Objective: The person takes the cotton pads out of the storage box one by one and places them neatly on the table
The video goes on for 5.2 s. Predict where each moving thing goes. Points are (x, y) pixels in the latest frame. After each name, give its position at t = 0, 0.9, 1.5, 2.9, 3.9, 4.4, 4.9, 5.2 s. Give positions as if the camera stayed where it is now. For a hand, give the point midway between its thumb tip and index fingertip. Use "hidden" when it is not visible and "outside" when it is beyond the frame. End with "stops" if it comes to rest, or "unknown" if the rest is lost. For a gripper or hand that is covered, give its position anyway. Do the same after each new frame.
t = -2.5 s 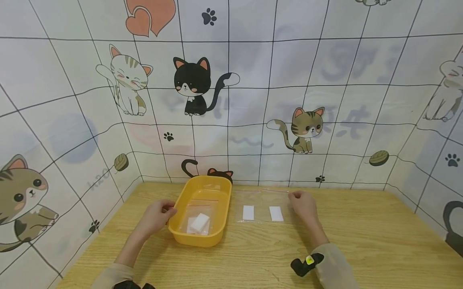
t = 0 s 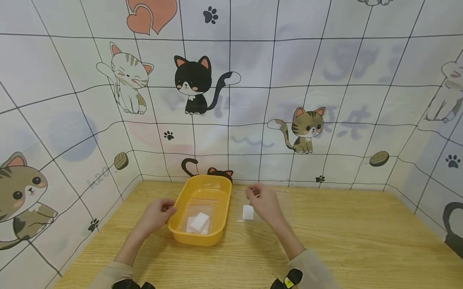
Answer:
cotton pad in clear zip bag: (201, 218) (201, 218) (201, 218) (200, 219) (199, 218) (196, 216) (195, 214) (194, 211)
right hand: (249, 191) (232, 194) (221, 197) (209, 208) (212, 210) (212, 206) (207, 202) (207, 199)

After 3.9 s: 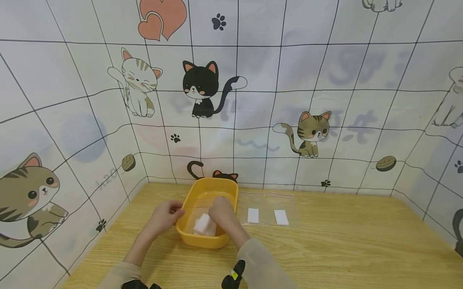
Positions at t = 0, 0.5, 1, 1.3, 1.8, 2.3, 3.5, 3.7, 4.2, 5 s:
cotton pad in clear zip bag: (205, 220) (202, 218) (200, 216) (200, 213) (203, 212) (207, 209) (228, 208) (233, 205) (245, 199) (267, 193)
right hand: (218, 212) (218, 208) (213, 204) (212, 201) (215, 199) (217, 195) (239, 193) (244, 190) (258, 183) (280, 175)

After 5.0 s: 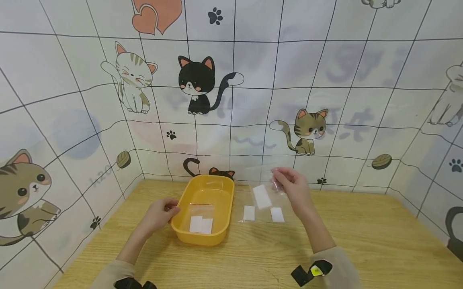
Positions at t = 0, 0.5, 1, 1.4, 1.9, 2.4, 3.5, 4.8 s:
cotton pad in clear zip bag: (263, 191) (274, 190) (286, 188) (297, 188) (304, 195) (308, 201) (309, 212) (311, 213)
right hand: (277, 172) (287, 172) (300, 172) (310, 173) (316, 179) (319, 186) (326, 200) (329, 206)

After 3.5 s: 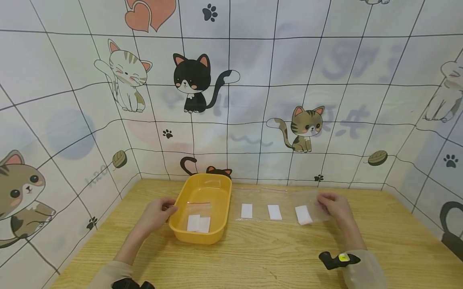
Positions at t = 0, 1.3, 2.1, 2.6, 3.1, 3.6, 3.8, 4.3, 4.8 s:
right hand: (322, 197) (326, 203) (330, 203) (328, 195) (316, 190) (302, 185) (297, 183) (285, 183) (269, 183)

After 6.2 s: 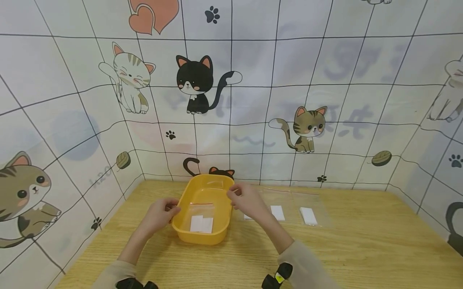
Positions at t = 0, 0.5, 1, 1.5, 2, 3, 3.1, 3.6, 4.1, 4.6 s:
cotton pad in clear zip bag: (198, 219) (198, 219) (198, 219) (198, 219) (198, 220) (195, 220) (195, 219) (195, 219) (194, 217) (197, 206)
right hand: (231, 192) (220, 195) (213, 200) (213, 206) (212, 209) (210, 209) (210, 210) (211, 210) (208, 206) (206, 190)

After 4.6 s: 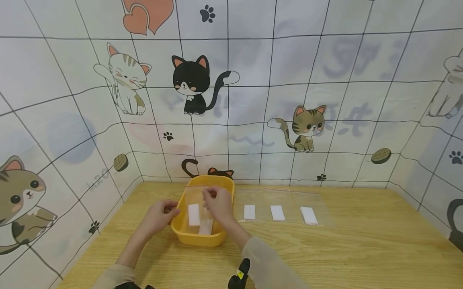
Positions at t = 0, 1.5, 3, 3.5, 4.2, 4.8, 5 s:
cotton pad in clear zip bag: (196, 208) (218, 205) (275, 193) (291, 194) (313, 195) (330, 202) (334, 205)
right hand: (205, 192) (228, 187) (289, 176) (304, 176) (327, 179) (341, 186) (346, 189)

